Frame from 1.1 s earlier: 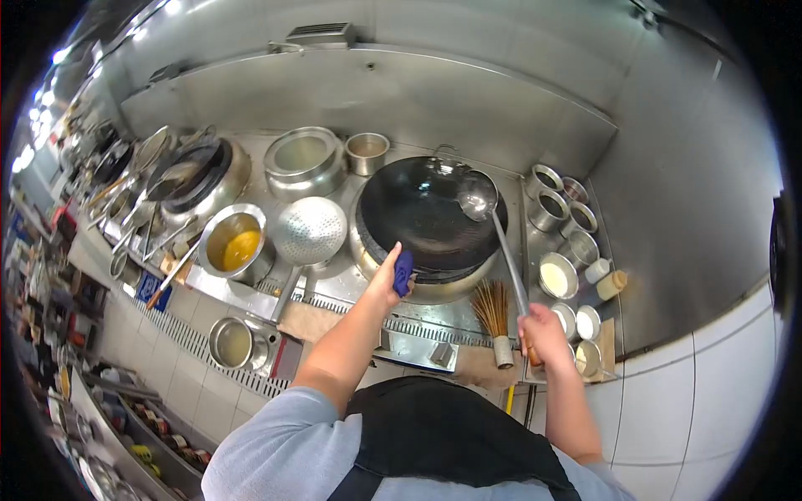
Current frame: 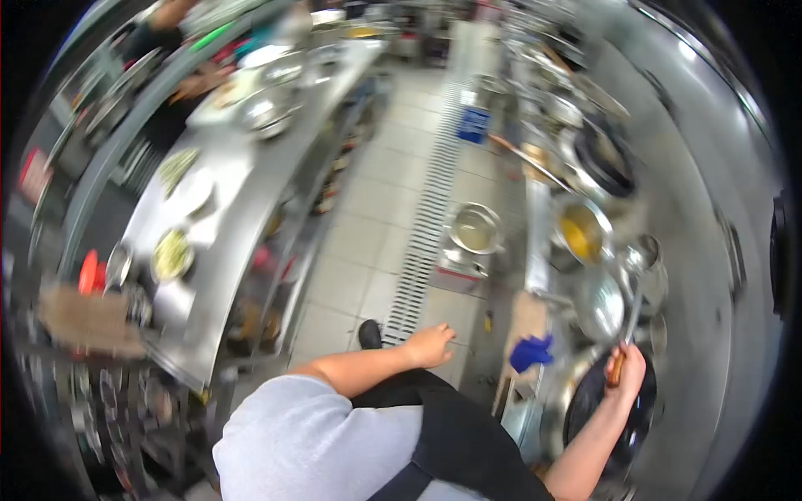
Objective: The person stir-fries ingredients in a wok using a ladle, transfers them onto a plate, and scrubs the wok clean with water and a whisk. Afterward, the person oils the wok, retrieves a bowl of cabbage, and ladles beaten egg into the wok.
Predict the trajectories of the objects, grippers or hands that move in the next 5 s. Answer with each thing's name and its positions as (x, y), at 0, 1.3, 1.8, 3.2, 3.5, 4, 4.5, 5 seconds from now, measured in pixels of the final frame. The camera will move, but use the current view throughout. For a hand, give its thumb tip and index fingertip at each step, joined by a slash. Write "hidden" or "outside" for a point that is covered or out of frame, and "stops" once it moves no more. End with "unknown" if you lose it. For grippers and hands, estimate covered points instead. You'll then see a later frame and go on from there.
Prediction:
steel ladle with wooden handle: (634, 307) (477, 51) (400, 8) (385, 15) (388, 11) (387, 6) outside (415, 7)
steel bowl of chopped cabbage: (172, 256) (288, 146) (365, 69) (368, 38) (367, 32) (364, 29) (363, 20) (391, 18)
left hand: (449, 350)/(449, 331) (271, 177)/(274, 175) (347, 93)/(349, 94) (354, 53)/(355, 55) (354, 46)/(355, 47) (353, 43)/(354, 44) (354, 33)/(357, 36) (384, 31)/(386, 34)
right hand: (623, 343)/(618, 341) (489, 65)/(481, 66) (415, 17)/(410, 20) (398, 19)/(396, 22) (402, 16)/(398, 18) (403, 11)/(399, 14) (408, 1)/(400, 4) (444, 17)/(431, 19)

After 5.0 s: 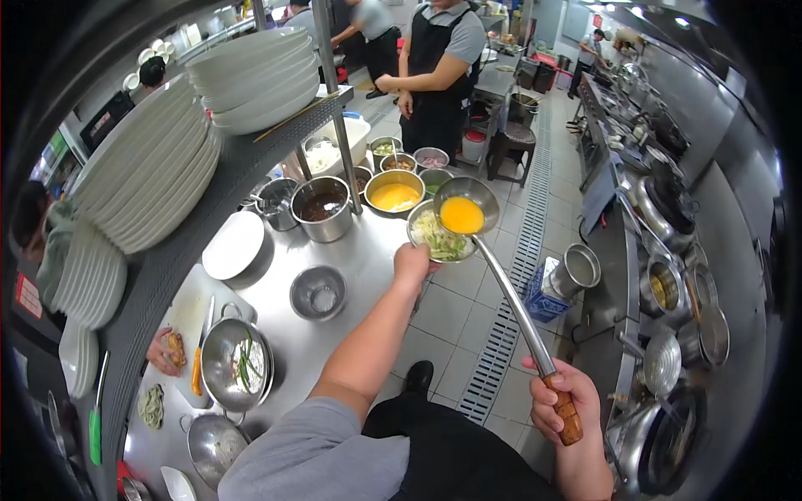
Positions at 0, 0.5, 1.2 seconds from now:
steel ladle with wooden handle: (501, 282) outside hidden
steel bowl of chopped cabbage: (441, 232) (589, 433) outside
left hand: (425, 248)/(430, 248) (571, 434)/(573, 432) outside
right hand: (563, 379)/(529, 363) outside unknown

